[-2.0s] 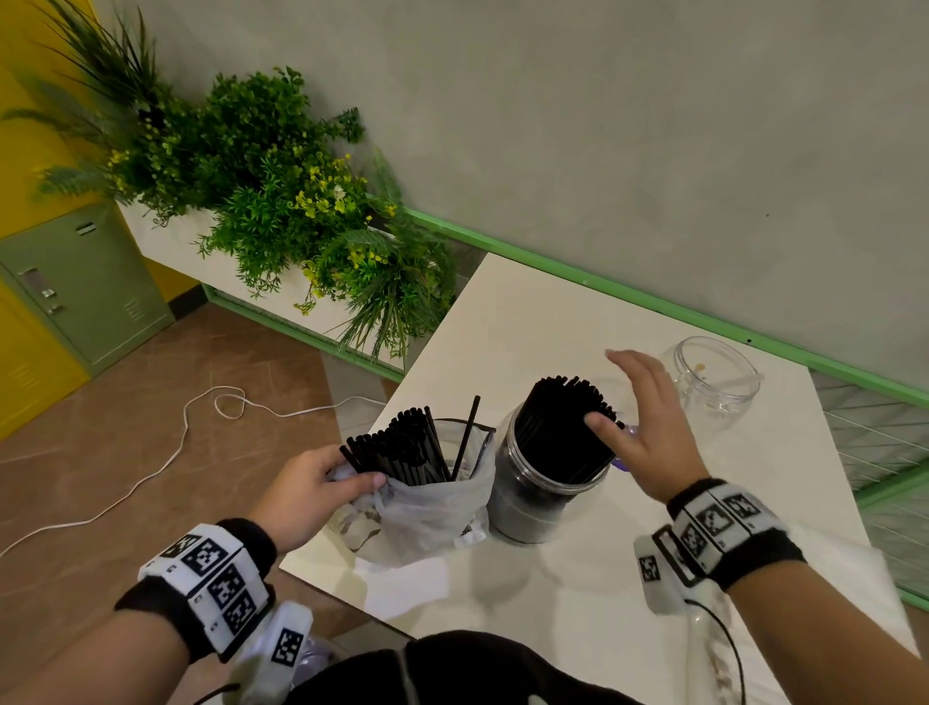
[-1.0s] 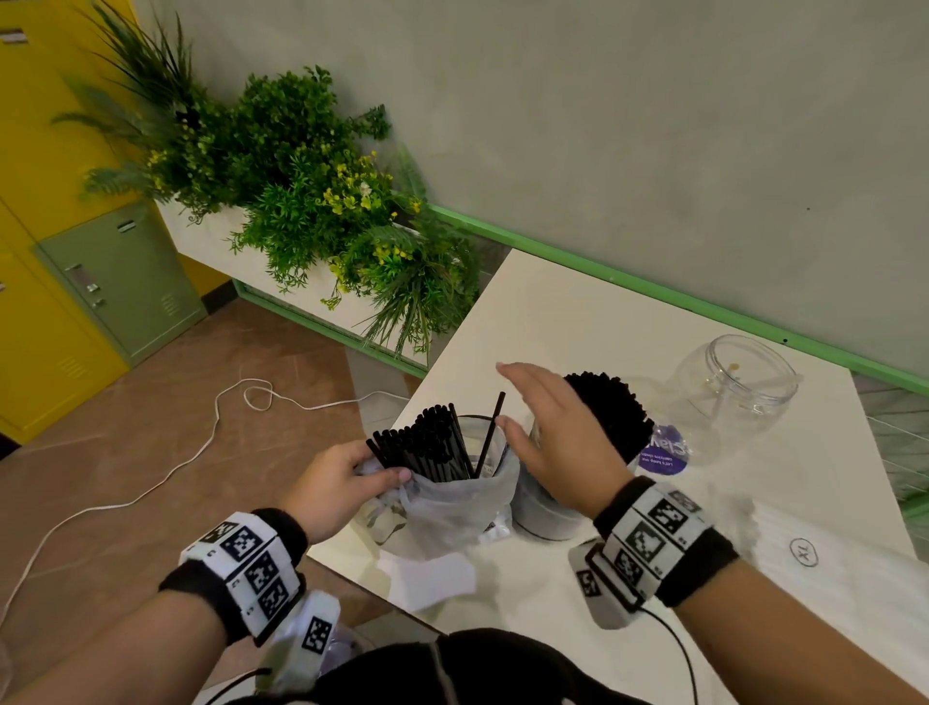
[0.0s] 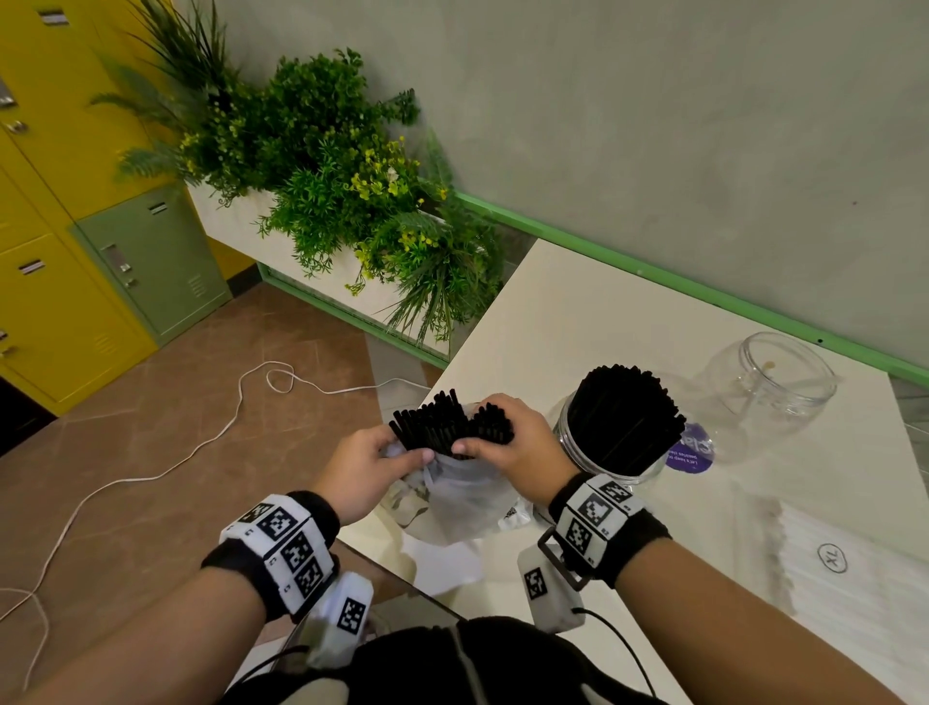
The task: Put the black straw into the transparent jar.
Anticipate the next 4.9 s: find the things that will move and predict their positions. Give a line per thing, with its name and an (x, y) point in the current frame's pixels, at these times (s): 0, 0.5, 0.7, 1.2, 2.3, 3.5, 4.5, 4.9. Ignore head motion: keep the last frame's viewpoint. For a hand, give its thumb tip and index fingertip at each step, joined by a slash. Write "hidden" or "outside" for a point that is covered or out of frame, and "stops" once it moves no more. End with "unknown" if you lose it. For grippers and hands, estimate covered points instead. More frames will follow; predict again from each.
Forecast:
bunch of black straws: (488, 426) (528, 402) (537, 384) (570, 359) (687, 378) (607, 419) hidden hidden
right hand: (448, 444)/(467, 427) (525, 365)/(545, 322) (542, 335)/(550, 298) (591, 290)/(614, 248) (737, 324)/(773, 285) (602, 391)/(609, 381) (578, 390)/(593, 373) (595, 408)/(587, 393)

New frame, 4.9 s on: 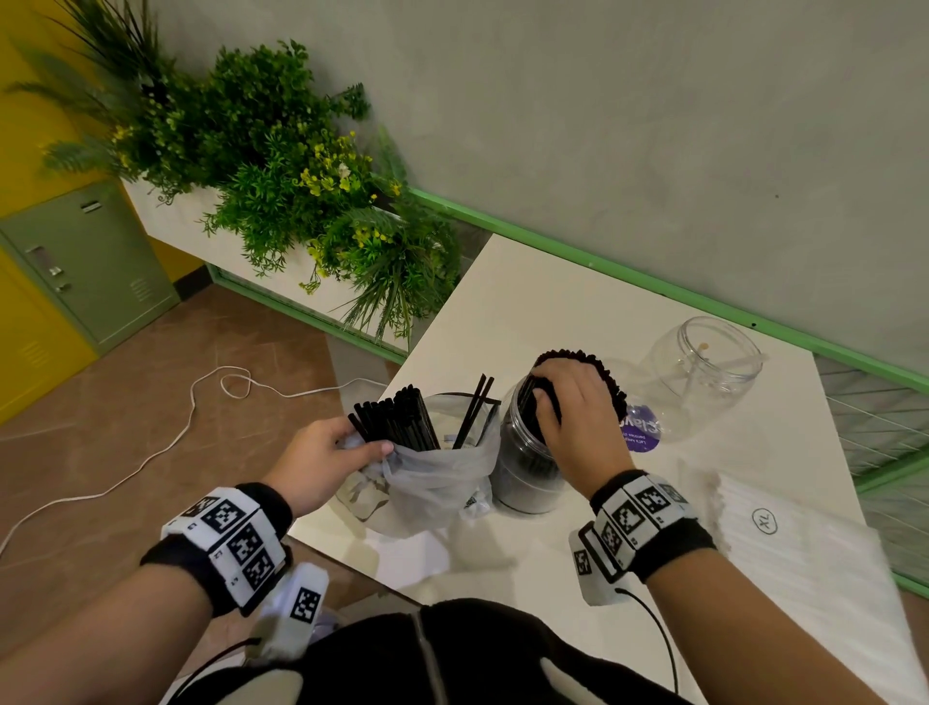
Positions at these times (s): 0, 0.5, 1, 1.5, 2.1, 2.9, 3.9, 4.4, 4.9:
right hand: (542, 392)/(535, 378) (569, 402)/(546, 359) (566, 392)/(579, 345) (540, 367)/(556, 349) (536, 360)/(541, 345) (565, 399)/(588, 338) (518, 390)/(535, 343) (537, 365)/(540, 356) (476, 397)/(480, 349)

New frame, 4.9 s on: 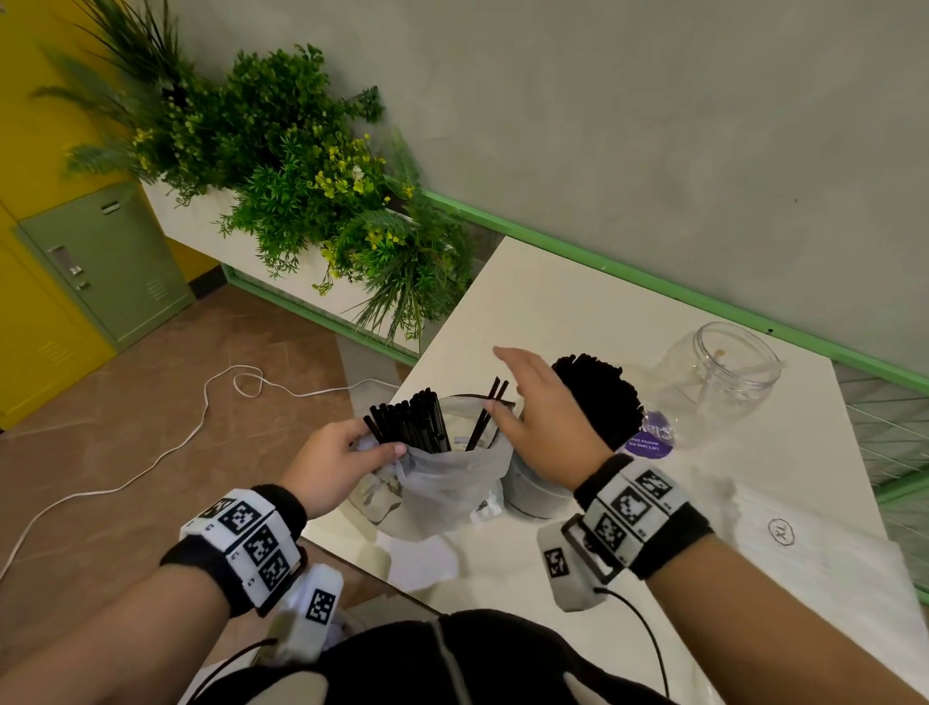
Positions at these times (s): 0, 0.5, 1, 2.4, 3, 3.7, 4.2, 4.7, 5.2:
bunch of black straws: hidden hidden (434, 425) (490, 378) (655, 358) (622, 390) (598, 400) hidden hidden
right hand: (489, 401)/(494, 353) (426, 413)/(434, 353) (404, 456)/(415, 419) (492, 324)/(507, 287) (699, 288)/(751, 250) (636, 347)/(676, 321) (582, 368)/(608, 355) (613, 365)/(642, 346) (603, 404)/(615, 353)

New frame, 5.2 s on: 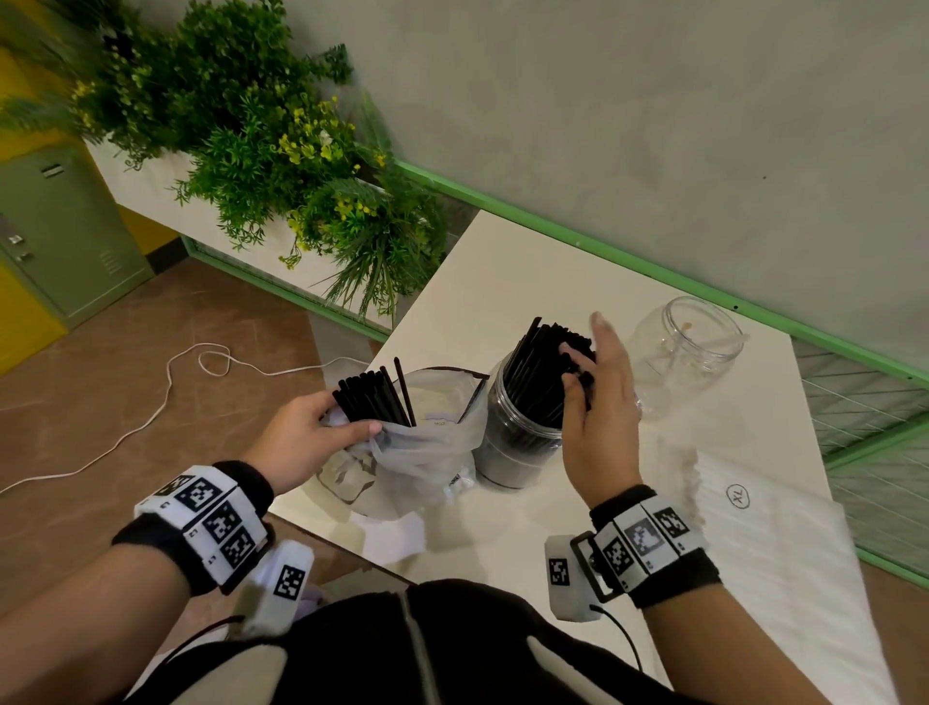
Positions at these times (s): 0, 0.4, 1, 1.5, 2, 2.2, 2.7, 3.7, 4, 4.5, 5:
translucent plastic zip bag: (405, 455) (405, 455) (408, 456) (405, 453) (403, 446) (403, 443) (403, 443) (392, 459) (391, 460) (387, 459) (403, 419)
bunch of black straws: (373, 400) (372, 401) (374, 401) (374, 400) (372, 397) (372, 395) (372, 394) (376, 397) (398, 400) (434, 397) (460, 435)
left hand: (378, 425)/(377, 400) (377, 426)/(376, 403) (378, 426)/(377, 404) (376, 424)/(376, 403) (375, 422)/(374, 399) (374, 420)/(374, 397) (373, 419)/(374, 400) (381, 426)/(379, 399) (391, 436)/(387, 376) (382, 436)/(387, 373) (403, 436)/(415, 416)
right hand: (573, 373)/(585, 322) (526, 354)/(541, 301) (530, 377)/(520, 334) (510, 364)/(528, 309) (516, 336)/(525, 322) (520, 327)/(531, 289) (516, 357)/(514, 323) (393, 417)/(410, 355) (392, 401)/(403, 368) (408, 386)/(413, 384) (426, 444)/(430, 437)

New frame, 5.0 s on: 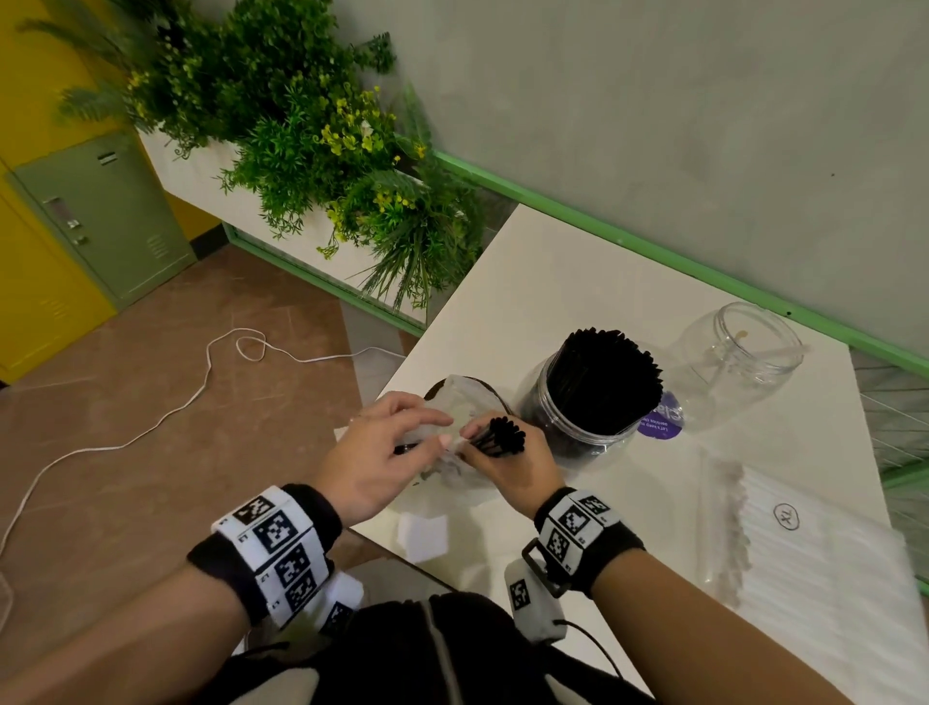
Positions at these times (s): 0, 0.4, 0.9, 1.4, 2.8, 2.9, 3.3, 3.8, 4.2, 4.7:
translucent plastic zip bag: (453, 429) (445, 464) (482, 461) (545, 489) (558, 461) stops
bunch of black straws: (498, 439) (533, 437) (695, 392) (718, 342) (658, 355) (655, 356) hidden hidden hidden hidden
left hand: (445, 440)/(455, 419) (446, 549)/(454, 480) (466, 533)/(466, 471) (554, 451)/(558, 410) (644, 319)/(678, 285) (631, 327)/(651, 311) (594, 357)/(605, 314) (559, 395)/(580, 354) (558, 399)/(579, 358) (587, 372)/(572, 327)
right hand: (463, 446)/(467, 439) (505, 446)/(504, 436) (640, 398)/(636, 384) (672, 342)/(669, 337) (655, 348)/(671, 304) (655, 350)/(666, 307) (666, 341)/(667, 294) (631, 375)/(617, 334) (597, 389)/(599, 342) (600, 380)/(632, 312)

